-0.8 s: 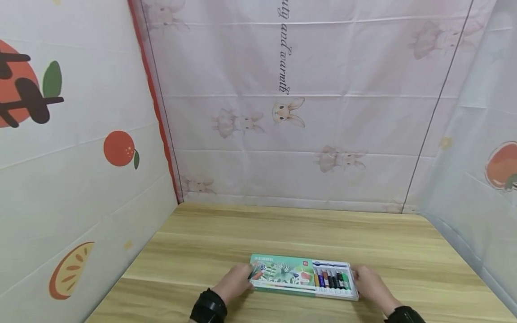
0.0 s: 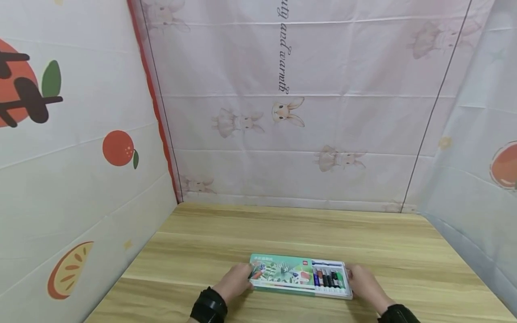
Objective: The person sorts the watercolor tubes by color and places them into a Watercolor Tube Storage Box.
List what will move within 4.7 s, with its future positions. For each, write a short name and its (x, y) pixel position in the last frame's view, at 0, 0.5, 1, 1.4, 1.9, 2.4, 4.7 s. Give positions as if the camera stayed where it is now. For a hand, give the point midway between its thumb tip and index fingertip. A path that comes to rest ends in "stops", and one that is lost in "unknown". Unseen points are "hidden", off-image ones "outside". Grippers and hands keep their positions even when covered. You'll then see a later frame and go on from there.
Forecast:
right hand: (344, 272) (340, 273) (336, 272) (334, 272) (330, 272) (327, 271) (311, 265)

